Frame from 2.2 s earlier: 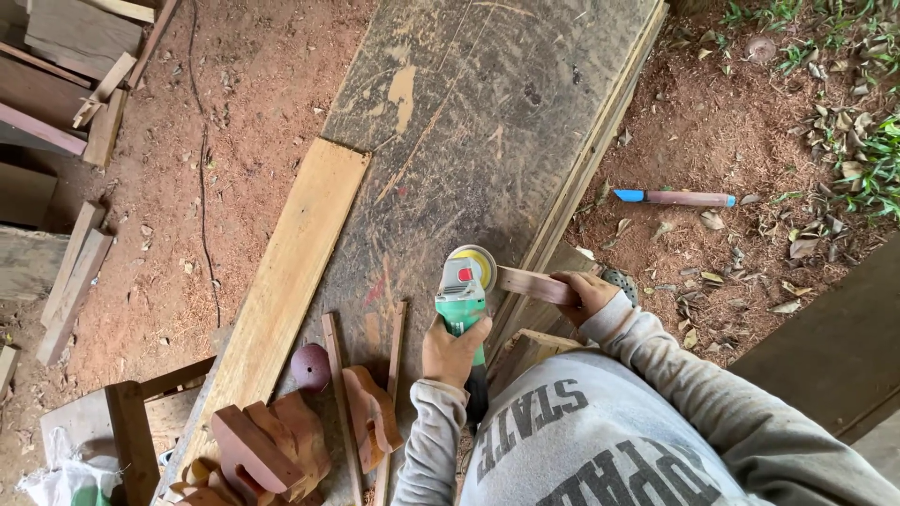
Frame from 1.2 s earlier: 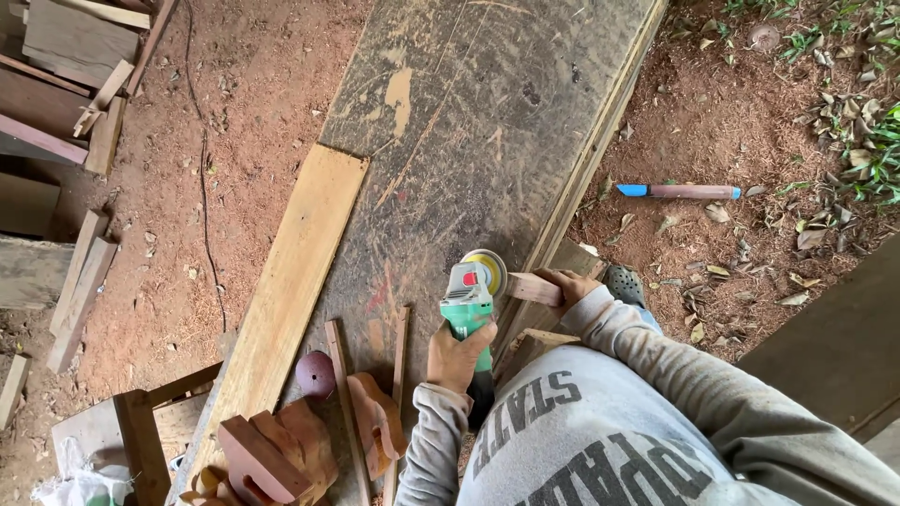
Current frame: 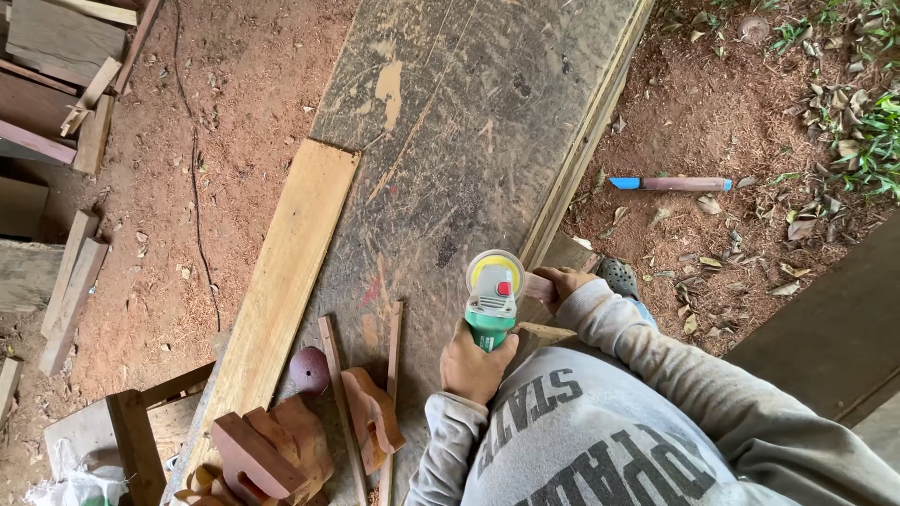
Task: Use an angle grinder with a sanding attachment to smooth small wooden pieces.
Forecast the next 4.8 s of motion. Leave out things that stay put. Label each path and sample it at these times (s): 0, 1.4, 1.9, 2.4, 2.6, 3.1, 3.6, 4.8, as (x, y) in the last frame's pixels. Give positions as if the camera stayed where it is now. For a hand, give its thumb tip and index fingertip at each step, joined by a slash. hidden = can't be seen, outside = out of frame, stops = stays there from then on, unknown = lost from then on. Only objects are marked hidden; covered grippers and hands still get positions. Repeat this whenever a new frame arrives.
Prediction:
green angle grinder with sanding disc: (491, 309) (473, 302) (467, 299) (464, 298) (464, 297) (478, 303) (466, 301) (488, 312)
left hand: (515, 335)/(482, 331) (504, 329)/(473, 323) (503, 326)/(474, 321) (494, 322)/(474, 324) (490, 319)/(471, 324) (505, 331)/(474, 323) (495, 325)/(474, 323) (517, 345)/(489, 332)

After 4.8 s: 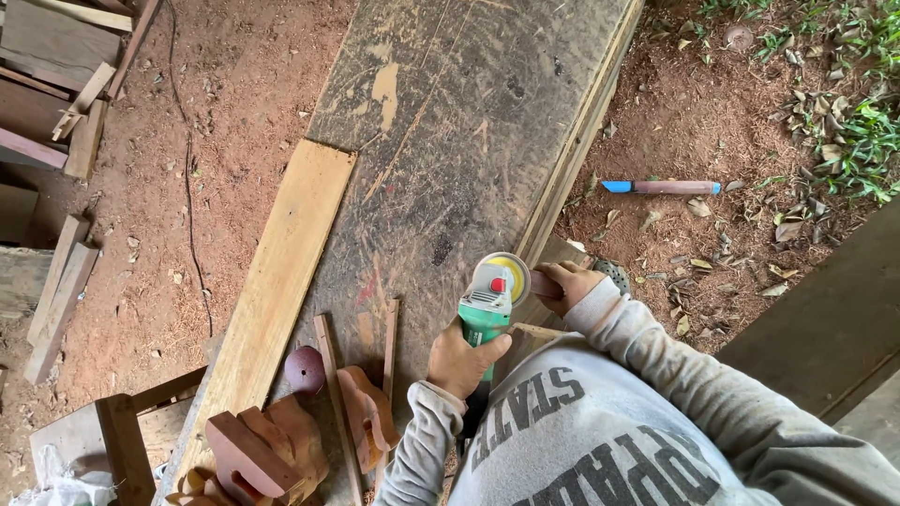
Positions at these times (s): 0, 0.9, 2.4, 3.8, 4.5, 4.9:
green angle grinder with sanding disc: (485, 309) (459, 297) (415, 333) (489, 304) (465, 301) (451, 300)
carved reddish-brown wooden piece: (543, 284) (523, 279) (494, 265) (530, 270) (523, 274) (525, 277)
left hand: (514, 341)/(486, 330) (487, 328)/(453, 324) (444, 358)/(435, 343) (515, 342)/(487, 327) (495, 336)/(463, 328) (487, 328)/(466, 324)
right hand: (542, 299)/(537, 268) (538, 296)/(537, 267) (522, 288)/(503, 251) (524, 296)/(520, 260) stops

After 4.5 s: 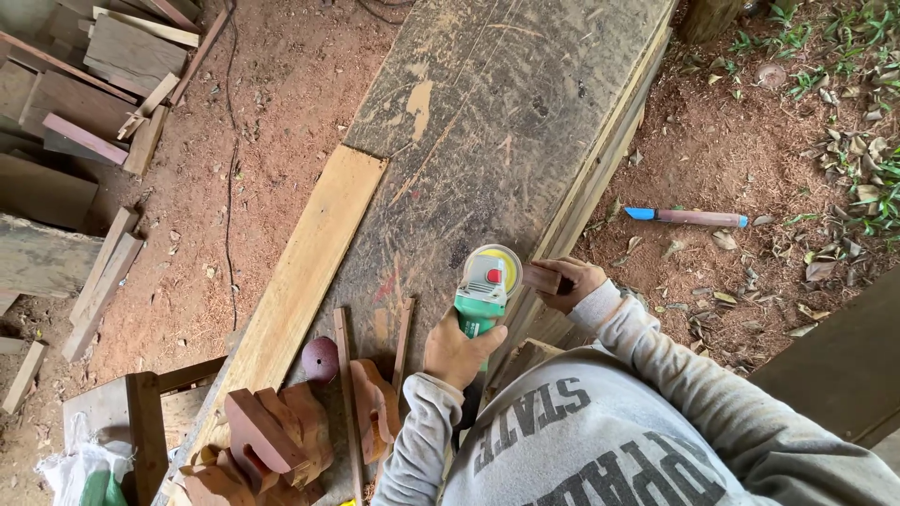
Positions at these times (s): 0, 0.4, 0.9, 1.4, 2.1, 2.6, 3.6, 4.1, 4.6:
green angle grinder with sanding disc: (481, 297) (468, 293) (467, 291) (500, 297) (467, 285) (483, 292) (473, 286) (463, 283) (443, 298)
left hand: (507, 332)/(477, 323) (500, 322)/(480, 318) (509, 319)/(480, 315) (524, 332)/(491, 321) (498, 315)/(480, 312) (512, 324)/(494, 319) (501, 315)/(478, 309) (492, 309)/(472, 306) (473, 315)/(459, 313)
right hand: (538, 293)/(538, 264) (540, 293)/(541, 267) (543, 296)/(544, 268) (546, 301)/(544, 267) (549, 299)/(550, 271) (555, 302)/(557, 273) (559, 302)/(561, 275) (563, 303)/(564, 277) (570, 303)/(576, 266)

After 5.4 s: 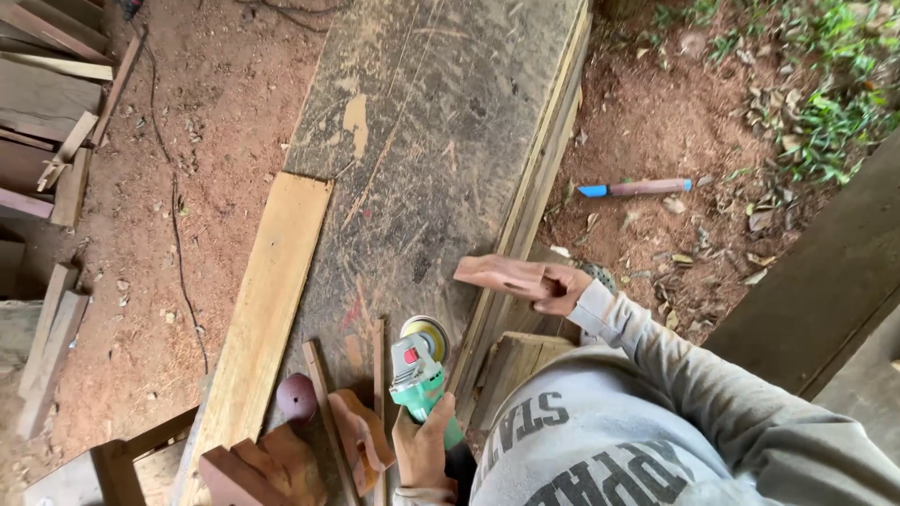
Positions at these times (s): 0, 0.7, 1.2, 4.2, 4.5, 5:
green angle grinder with sanding disc: (418, 379) (410, 419) (437, 388) (686, 327) (511, 323) (355, 351)
carved reddish-brown wooden piece: (506, 277) (476, 306) (464, 303) hidden hidden hidden
dark red slotted wooden piece: (239, 481) (239, 481) (239, 481) (239, 481) (239, 481) (487, 214)
left hand: (445, 402)/(439, 396) (447, 438)/(433, 428) (472, 409)/(441, 406) (658, 379)/(647, 322) (508, 369)/(501, 336) (363, 391)/(352, 374)
right hand: (542, 312)/(525, 277) (499, 325)/(480, 295) (491, 325)/(469, 303) unknown

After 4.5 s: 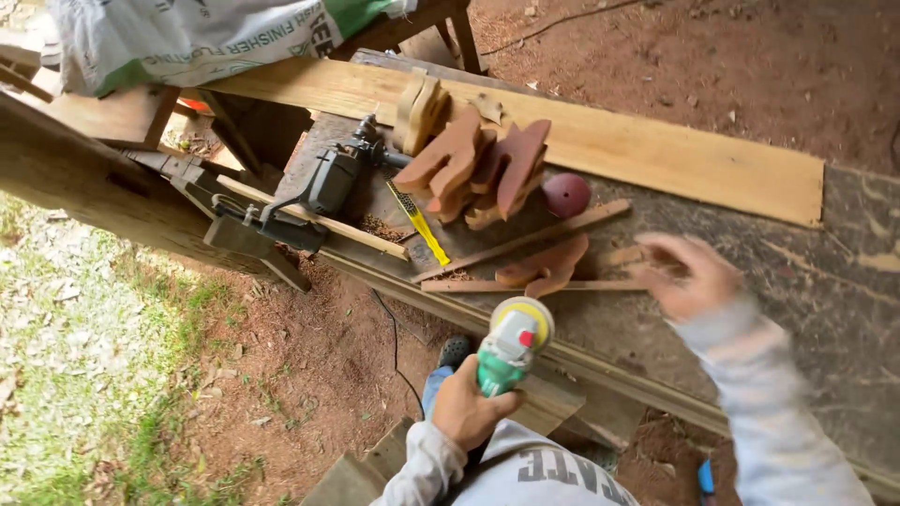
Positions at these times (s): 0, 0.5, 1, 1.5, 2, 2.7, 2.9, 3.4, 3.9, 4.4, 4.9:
green angle grinder with sanding disc: (506, 357) (363, 446) (310, 497) outside outside outside (340, 505) (352, 478) (360, 473) (363, 488) (350, 497)
dark red slotted wooden piece: (516, 160) (457, 265) (452, 327) (368, 406) (348, 456) (354, 457) (357, 450) (362, 449) (346, 467) (340, 468) (349, 455)
left hand: (519, 401)/(502, 374) (383, 486)/(366, 474) outside outside outside outside (375, 498)/outside (384, 478)/(366, 490) (390, 479)/(369, 488) (394, 493)/(375, 505) (384, 497)/outside
right hand: (633, 277)/(643, 241) (459, 292)/(461, 297) (492, 339)/(488, 319) (399, 410)/(401, 364) (380, 464)/(362, 409) (386, 468)/(365, 419) stops

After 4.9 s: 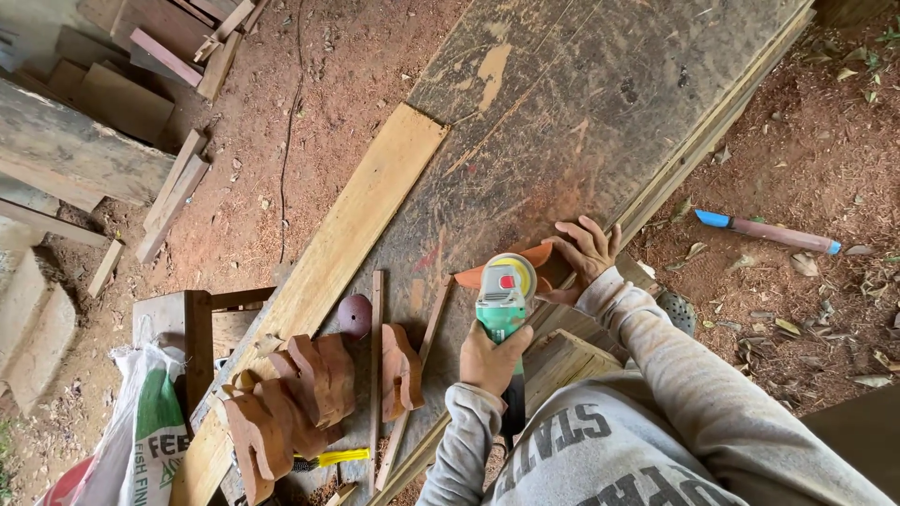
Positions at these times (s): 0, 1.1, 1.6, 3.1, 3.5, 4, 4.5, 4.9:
green angle grinder with sanding disc: (501, 302) (428, 320) (435, 353) (452, 300) (479, 295) (511, 294) (519, 291) (473, 285)
dark red slotted wooden piece: (520, 267) (511, 273) (508, 270) (518, 254) (523, 257) (514, 254) (506, 255) (523, 257)
left hand: (537, 326)/(504, 326) (460, 326)/(444, 342) (461, 370)/(455, 364) (488, 317)/(466, 313) (520, 313)/(493, 321) (552, 320)/(515, 318) (558, 320)/(519, 312) (513, 303)/(491, 312)
right hand: (535, 301)/(544, 241) (532, 298)/(543, 240) (530, 259)/(546, 266) (533, 280)/(539, 229) (538, 283)/(536, 229) (540, 280)/(536, 229) (541, 275)/(538, 230) (539, 283)/(539, 231)

